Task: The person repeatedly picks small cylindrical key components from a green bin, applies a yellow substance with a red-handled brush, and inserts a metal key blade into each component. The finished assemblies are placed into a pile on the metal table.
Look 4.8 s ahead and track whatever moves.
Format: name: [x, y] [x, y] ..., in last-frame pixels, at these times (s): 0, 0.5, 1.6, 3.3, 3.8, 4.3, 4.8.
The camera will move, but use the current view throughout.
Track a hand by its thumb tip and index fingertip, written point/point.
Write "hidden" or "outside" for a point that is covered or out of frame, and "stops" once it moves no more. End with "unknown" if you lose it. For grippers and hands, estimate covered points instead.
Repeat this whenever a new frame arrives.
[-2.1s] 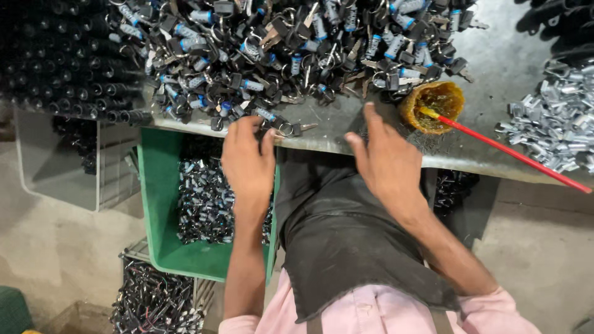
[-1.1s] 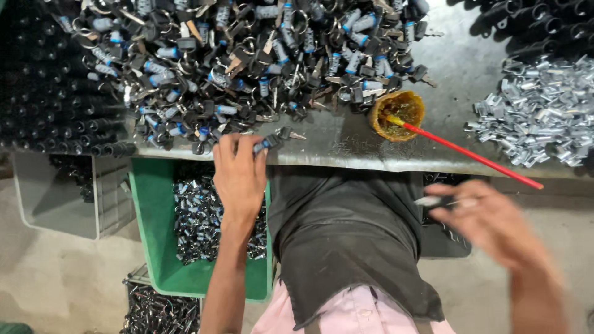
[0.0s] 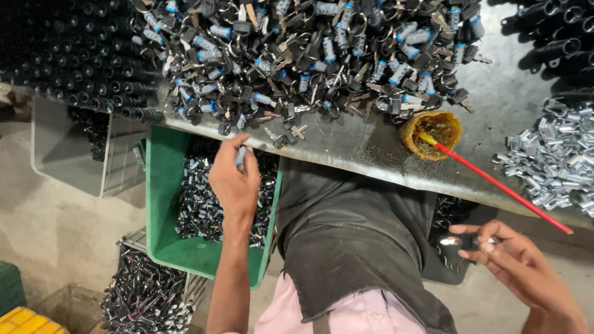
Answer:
grey and blue lock cylinder: [240, 157] [295, 174] [278, 149] hidden hidden [171, 144] [193, 118]
black-headed keys on a ring: [466, 241] [389, 223] [344, 211] [437, 245] outside hidden hidden
pile of lock cylinders with keys: [311, 56] [311, 56] [311, 56] [311, 56] [311, 56] [311, 56] [247, 31]
left hand: [254, 147]/[249, 135] [311, 165]/[308, 162] [283, 148]/[278, 128] unknown
right hand: [486, 243]/[478, 246] [409, 223]/[405, 225] [354, 199]/[349, 201] [455, 240]/[449, 239] outside outside outside

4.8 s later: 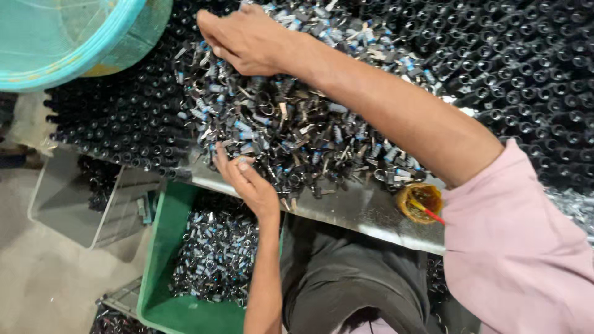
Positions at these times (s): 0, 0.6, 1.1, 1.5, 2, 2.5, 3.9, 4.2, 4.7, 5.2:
grey and blue lock cylinder: [244, 161] [230, 166] [224, 173] [226, 174] [233, 168] [229, 160] [363, 234] [366, 237] [369, 239] [361, 228]
pile of lock cylinders with keys: [302, 102] [298, 108] [303, 103] [287, 110] [296, 103] [322, 131] stops
left hand: [241, 163]/[250, 159] [230, 167]/[233, 157] [224, 176]/[230, 165] [228, 172]/[232, 164] [234, 165]/[236, 157] [231, 160]/[235, 153] [353, 239]/[360, 232] [356, 239]/[363, 231] [362, 243]/[369, 235] [354, 238]/[357, 228]
right hand: [214, 51]/[211, 40] [248, 136]/[241, 124] [257, 170]/[251, 160] unknown

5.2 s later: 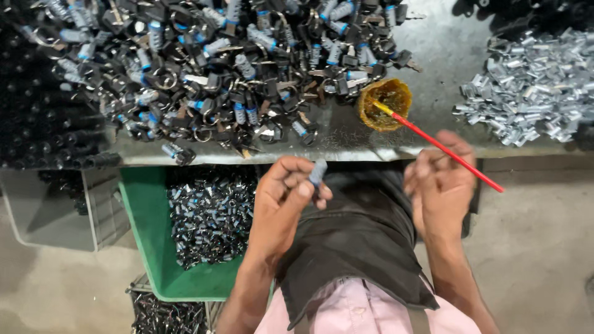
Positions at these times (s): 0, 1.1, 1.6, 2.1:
grey and blue lock cylinder: [317, 173] [230, 242] hidden hidden
left hand: [310, 187]/[313, 172] [221, 235]/[219, 230] [191, 152]/[170, 156] [181, 145]/[172, 148]
right hand: [417, 162]/[433, 140] [368, 186]/[365, 168] [321, 148]/[320, 132] [312, 168]/[318, 157]

